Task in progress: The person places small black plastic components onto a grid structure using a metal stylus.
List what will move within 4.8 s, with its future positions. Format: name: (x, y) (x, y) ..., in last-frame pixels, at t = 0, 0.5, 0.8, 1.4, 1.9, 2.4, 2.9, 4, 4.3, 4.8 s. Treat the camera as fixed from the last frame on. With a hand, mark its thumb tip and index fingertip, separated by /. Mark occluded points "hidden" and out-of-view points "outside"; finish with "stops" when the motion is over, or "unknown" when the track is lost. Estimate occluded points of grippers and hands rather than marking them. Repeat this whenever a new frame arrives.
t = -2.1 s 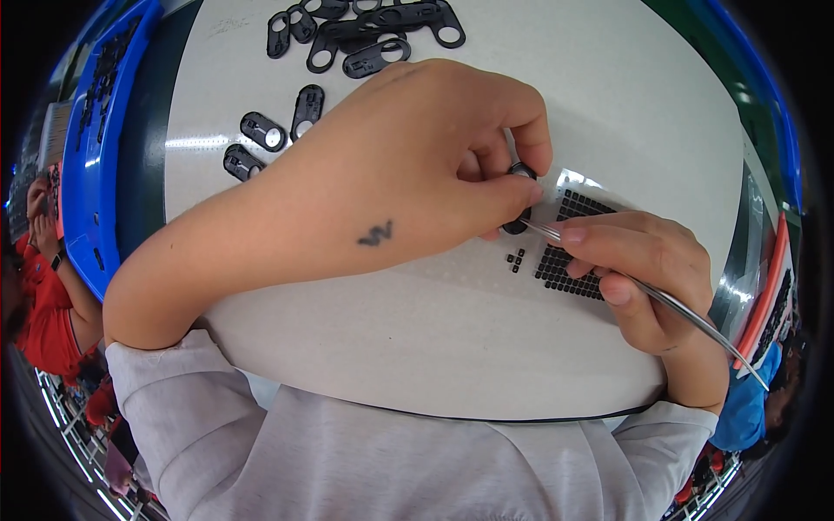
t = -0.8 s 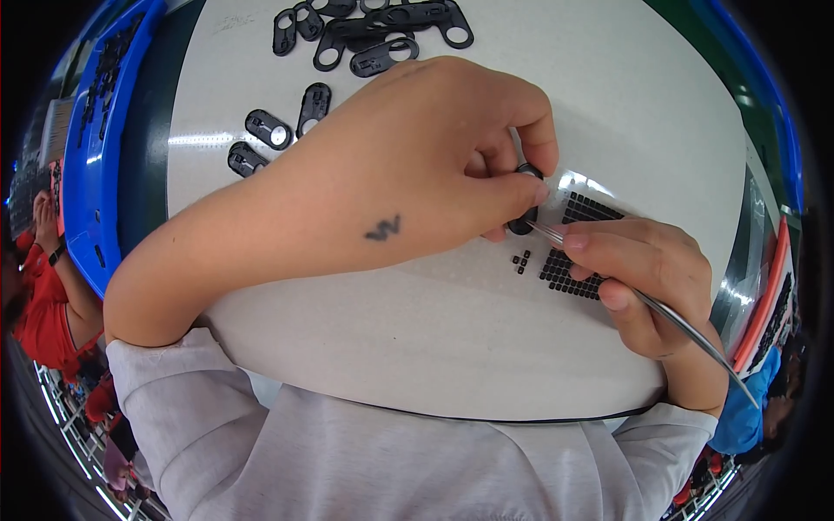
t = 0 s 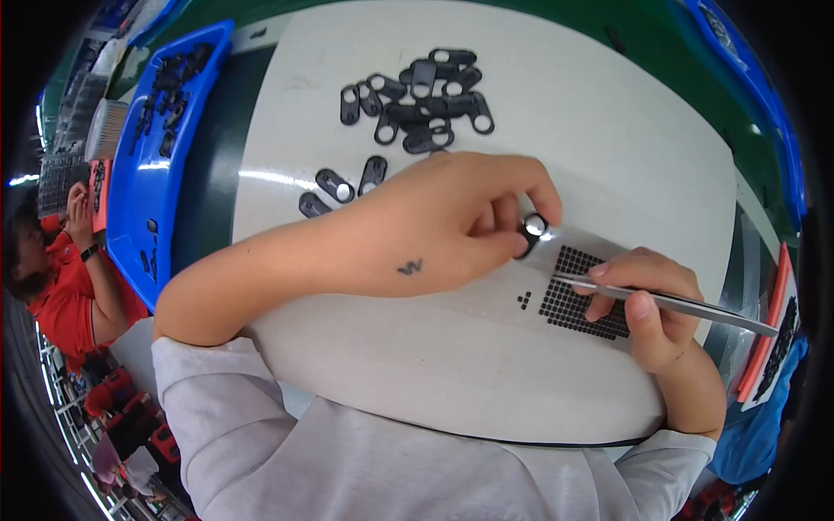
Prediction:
metal tweezers: (667, 302) (661, 303) (667, 295) (664, 315) (653, 310) (636, 332) (634, 335) (631, 344) (637, 335) (662, 311)
black oval plastic part: (530, 234) (598, 96) (619, 34) stops
black oval plastic part: hidden hidden (453, 70) (562, 212) (527, 276) (528, 279) (528, 282) (531, 279) (536, 263) (473, 14)
left hand: (510, 248)/(541, 223) outside (427, 67)/(446, 49) (531, 214)/(552, 193) (530, 263)/(528, 254) unknown
right hand: (615, 303)/(596, 281) (607, 291)/(579, 284) (609, 286)/(585, 278) (599, 306)/(578, 290) (589, 317)/(573, 302) (588, 331)/(571, 304) (585, 330)/(568, 304) (579, 336)/(568, 307) (584, 329)/(568, 298) (609, 307)/(583, 285)

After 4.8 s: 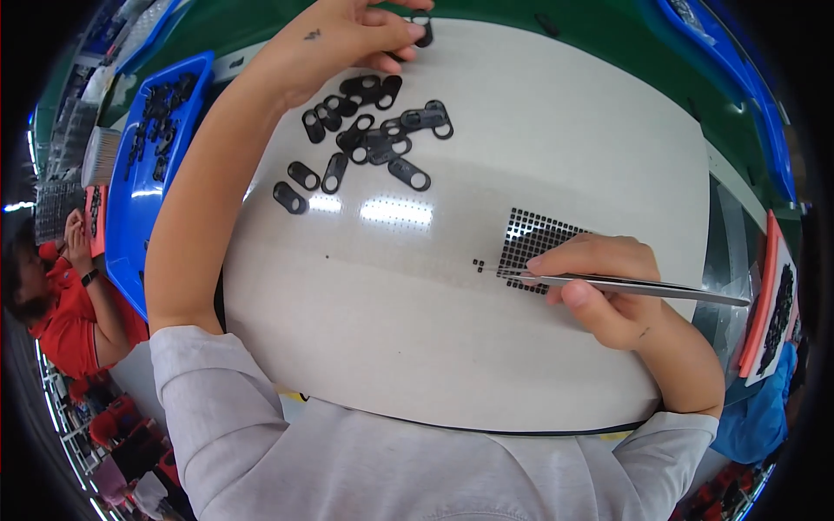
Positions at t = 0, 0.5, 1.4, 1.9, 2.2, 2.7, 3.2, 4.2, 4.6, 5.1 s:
metal tweezers: (625, 285) (627, 273) (624, 266) (617, 294) (620, 279) (592, 288) (596, 274) (594, 292) (596, 296) (626, 274)
black oval plastic part: (421, 30) (391, 3) stops
black oval plastic part: (402, 50) (402, 50) (401, 52) (424, 46) (485, 250) (485, 247) (491, 252) (495, 255) (498, 236) outside
left hand: (424, 31)/(425, 17) outside (390, 48)/(398, 36) (459, 48)/(460, 43) (478, 239)/(490, 233) (480, 228)/(482, 226) (488, 232)/(490, 230) (491, 237)/(497, 235) (478, 253)/(501, 226) outside
right hand: (568, 286)/(541, 269) (561, 269)/(532, 262) (557, 271)/(530, 261) (548, 285)/(529, 268) (554, 287)/(538, 264) (536, 293)/(527, 271) (564, 297)/(545, 270) (554, 311)/(542, 280) (555, 308)/(543, 271) (566, 279)/(548, 258)

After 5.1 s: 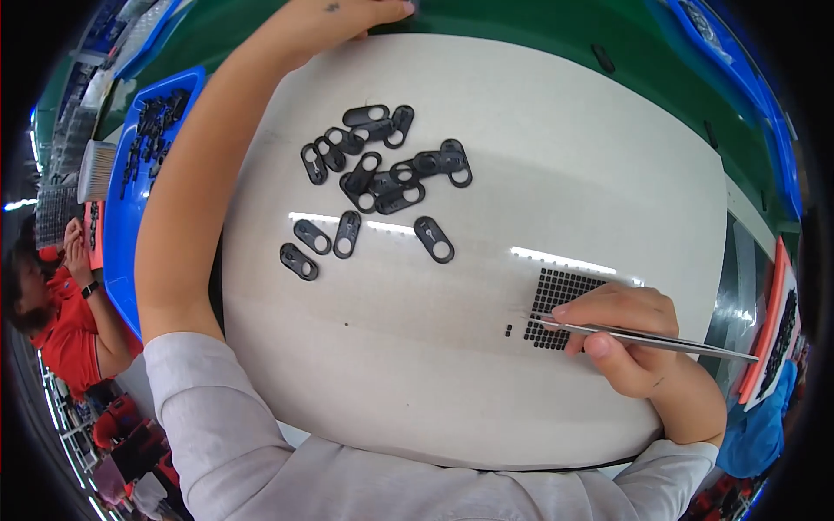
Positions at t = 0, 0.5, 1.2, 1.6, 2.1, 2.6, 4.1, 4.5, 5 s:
metal tweezers: (641, 337) (635, 342) (623, 360) (622, 368) (619, 346) (607, 366) (713, 370) (709, 357) (700, 346)
black oval plastic part: (410, 8) (423, 25) stops
black oval plastic part: (399, 126) (382, 137) (375, 128) (518, 285) (506, 304) (502, 307) (461, 278) (473, 281) (473, 282)
left hand: (415, 10)/outside (392, 122)/(400, 104) (372, 136)/(387, 124) (501, 280)/(512, 260) (498, 289)/(494, 275) (499, 286)/(488, 278) (451, 282)/(461, 255) stops
right hand: (581, 339)/(564, 315) (576, 341)/(553, 321) (562, 354)/(545, 330) (554, 354)/(540, 334) (570, 358)/(550, 338) (551, 368)/(541, 335) unknown

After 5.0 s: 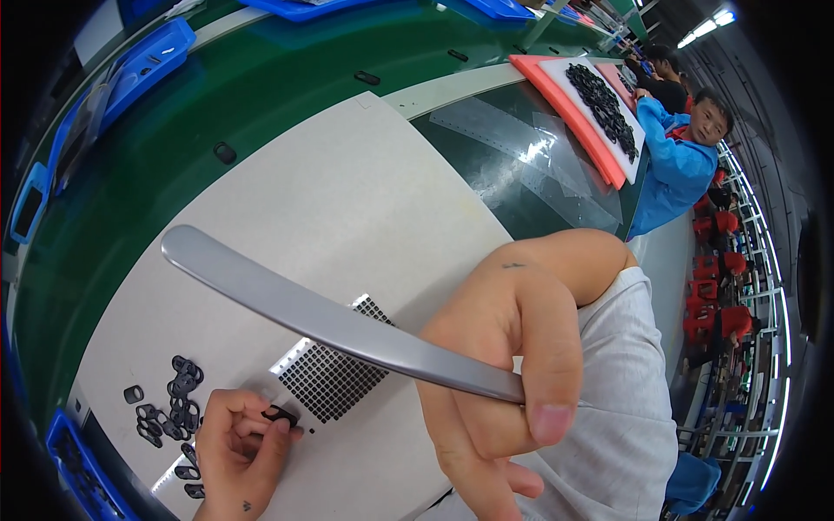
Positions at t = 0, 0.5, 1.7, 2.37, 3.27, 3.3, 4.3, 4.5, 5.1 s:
metal tweezers: (384, 346) (379, 332) (345, 327) (312, 382) (312, 352) (300, 352) (393, 351) (402, 359) (416, 326)
black oval plastic part: (280, 415) (281, 414) (341, 97) (341, 97) (341, 97) (341, 97) hidden hidden hidden
black oval plastic part: hidden hidden hidden hidden hidden hidden (314, 390) (327, 392) (343, 379)
pile of black plastic parts: (175, 412) (175, 412) (192, 388) (238, 268) (250, 307) stops
left hand: (277, 421)/(257, 404) (278, 418)/(259, 403) (251, 432)/(154, 367) (259, 261)/(256, 222) (245, 241)/(241, 242) (240, 244)/(236, 243) (302, 391)/(299, 373) (319, 387)/(315, 378) (338, 364)/(334, 358)
right hand: (584, 441)/(566, 440) (563, 438)/(575, 420) (375, 400)/(395, 395) (360, 413)/(379, 415) (360, 410)/(387, 385) (354, 411)/(383, 387) (378, 396)/(352, 383) (390, 398)/(367, 381) (429, 375)/(393, 350)

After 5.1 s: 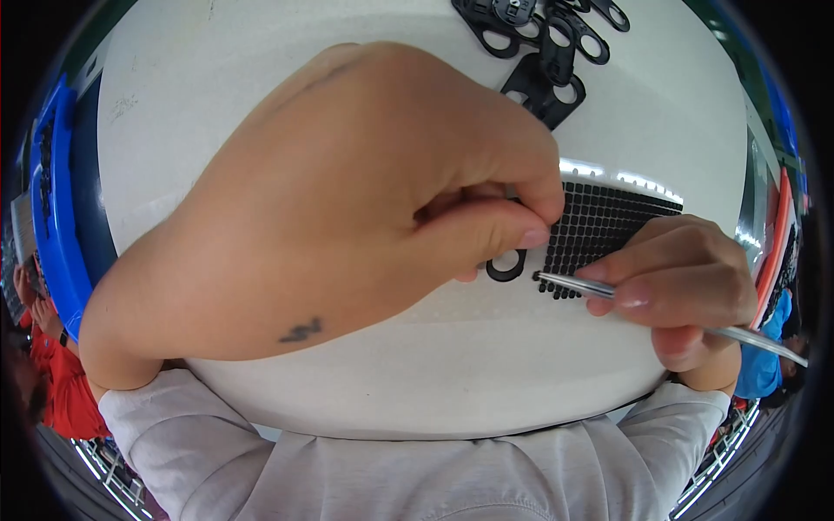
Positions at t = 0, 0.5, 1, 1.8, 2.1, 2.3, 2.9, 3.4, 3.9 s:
metal tweezers: (710, 326) (673, 274) (619, 382) (584, 374) (451, 267) (329, 288) (305, 272) (455, 240) (435, 296)
black oval plastic part: (507, 250) (458, 197) (464, 227) (458, 209) (238, 73) hidden hidden hidden hidden
black oval plastic part: hidden hidden hidden hidden hidden hidden (198, 125) (310, 212) (335, 209)
clear sheet with grid of black pads: (607, 241) (607, 241) (607, 241) (607, 241) (607, 241) (607, 241) (607, 241) (413, 257) (445, 249)
left hand: (521, 226)/(521, 211) (370, 231)/(405, 191) (444, 215)/(427, 193) (413, 233)/(417, 185) (212, 129)/(208, 76) (172, 20)/(178, 10) (210, 151)/(197, 136) (309, 205)/(305, 184) (335, 194)/(323, 181)
right hand: (663, 391)/(627, 297) (724, 318)/(628, 261) (531, 390)/(528, 300) (492, 366)/(500, 285) (385, 290)/(377, 256) (297, 277)/(292, 273) (268, 261)/(272, 243) (380, 251)/(381, 226) (382, 295)/(379, 251)

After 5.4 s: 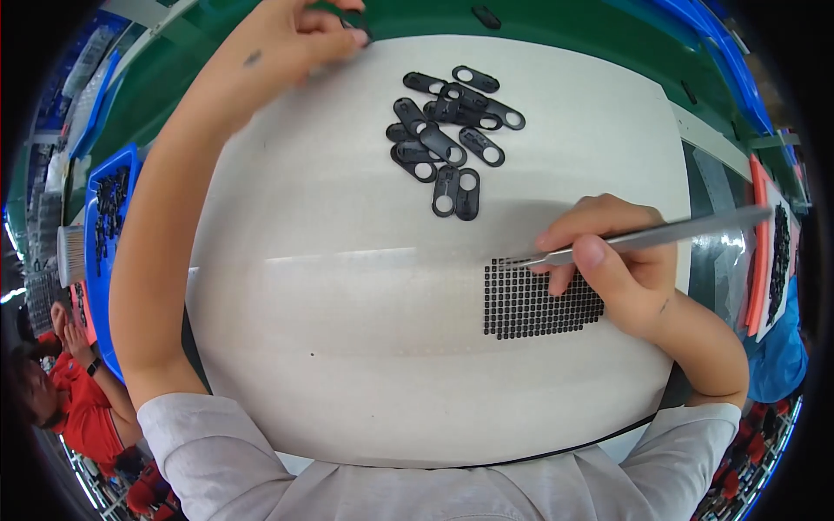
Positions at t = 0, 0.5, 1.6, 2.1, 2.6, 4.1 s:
metal tweezers: (639, 240) (638, 251) (607, 287) (587, 298) (583, 323) (618, 278)
black oval plastic part: (356, 26) hidden hidden hidden hidden (536, 30)
black oval plastic part: (425, 83) (420, 85) (468, 275) (468, 273) (466, 275) (353, 23)
left hand: (360, 48)/(363, 29) (450, 96)/(438, 73) (472, 267)/(454, 258) (476, 262)/(456, 254) (473, 264)/(457, 257) (451, 101)/(444, 76)
right hand: (575, 247)/(547, 252) (570, 260)/(555, 265) (541, 293)/(526, 269) (545, 321)/(529, 290) (525, 340)/(519, 304) (532, 298)/(518, 292)

